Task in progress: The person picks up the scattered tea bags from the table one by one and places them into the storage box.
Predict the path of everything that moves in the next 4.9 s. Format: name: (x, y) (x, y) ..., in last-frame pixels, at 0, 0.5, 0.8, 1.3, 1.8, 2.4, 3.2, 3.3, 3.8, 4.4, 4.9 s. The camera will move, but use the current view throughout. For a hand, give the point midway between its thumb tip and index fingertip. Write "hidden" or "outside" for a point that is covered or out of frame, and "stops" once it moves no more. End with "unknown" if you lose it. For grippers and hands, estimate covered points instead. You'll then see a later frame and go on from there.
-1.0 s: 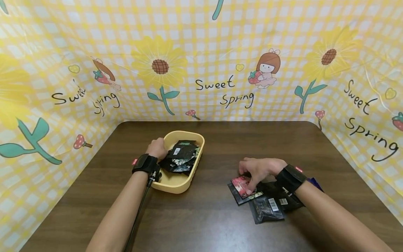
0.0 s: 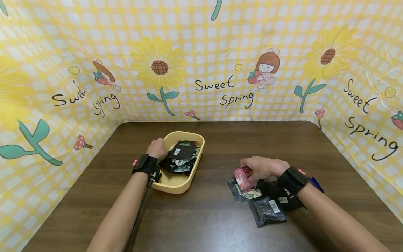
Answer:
red and black tea bag: (244, 180) (247, 178) (251, 180) (243, 168) (203, 154) (187, 137) (184, 144) stops
green and black tea bag: (244, 192) (244, 192) (244, 192) (244, 192) (244, 192) (244, 192) (244, 192) (244, 192) (244, 192) (247, 188) (247, 184)
right hand: (240, 177) (242, 177) (244, 177) (234, 165) (195, 152) (184, 136) (199, 140) (204, 145) (227, 166) (234, 183) (234, 181)

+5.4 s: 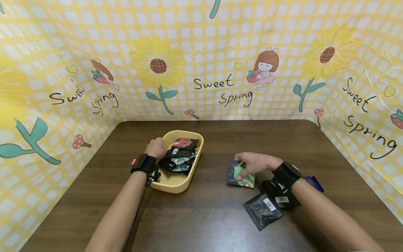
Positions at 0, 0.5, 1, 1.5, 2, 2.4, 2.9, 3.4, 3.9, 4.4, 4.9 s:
green and black tea bag: (241, 175) (209, 151) (185, 145) (182, 151) stops
blue tea packet: (314, 183) (314, 183) (314, 183) (314, 183) (314, 183) (314, 183) (314, 183) (305, 186) (305, 184) (298, 172) (248, 151)
right hand: (231, 173) (199, 149) (176, 142) (180, 137) (215, 145) (245, 155) (277, 176) (289, 187) (288, 185) (281, 171) (235, 152)

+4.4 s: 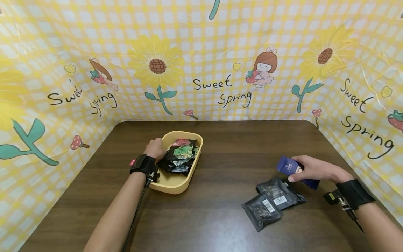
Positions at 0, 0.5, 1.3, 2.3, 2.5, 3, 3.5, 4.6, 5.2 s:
blue tea packet: (297, 172) (248, 151) (186, 135) (185, 142) stops
right hand: (280, 171) (234, 152) (175, 139) (191, 135) (205, 138) (235, 154) (258, 179) (266, 187) (264, 180)

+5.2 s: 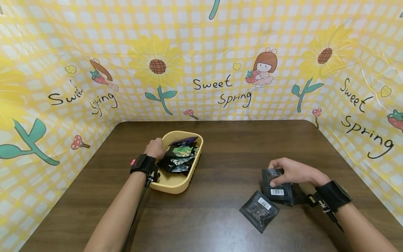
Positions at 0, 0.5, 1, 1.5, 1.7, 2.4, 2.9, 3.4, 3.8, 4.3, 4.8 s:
black tea bag with barcode: (276, 186) (243, 160) (201, 140) (185, 142) (180, 152) stops
black tea bag with barcode: (291, 200) (291, 200) (291, 200) (291, 200) (291, 200) (291, 200) (291, 200) (278, 192) (280, 193) (279, 191) (274, 189)
right hand: (264, 180) (232, 155) (193, 137) (177, 136) (178, 130) (224, 150) (252, 169) (261, 181) (263, 184) (261, 183) (260, 181)

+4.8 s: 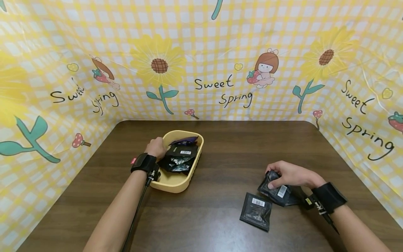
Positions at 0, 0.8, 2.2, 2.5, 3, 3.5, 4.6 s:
black tea bag with barcode: (275, 189) (212, 147) (176, 145) stops
black tea bag with barcode: (293, 197) (293, 197) (293, 197) (293, 197) (293, 197) (287, 190) (295, 193)
right hand: (260, 182) (201, 141) (197, 140) (220, 148) (249, 169) (270, 183) (278, 189)

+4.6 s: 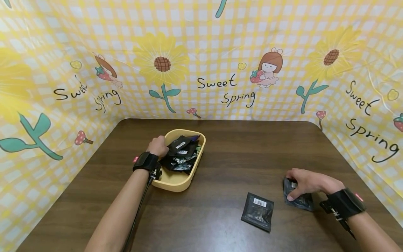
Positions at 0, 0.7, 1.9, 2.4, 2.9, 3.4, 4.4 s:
black tea bag with barcode: (298, 195) (297, 190) (202, 142) (180, 161) (172, 172) stops
right hand: (280, 190) (282, 184) (193, 135) (171, 142) (185, 141) (211, 152) (252, 188)

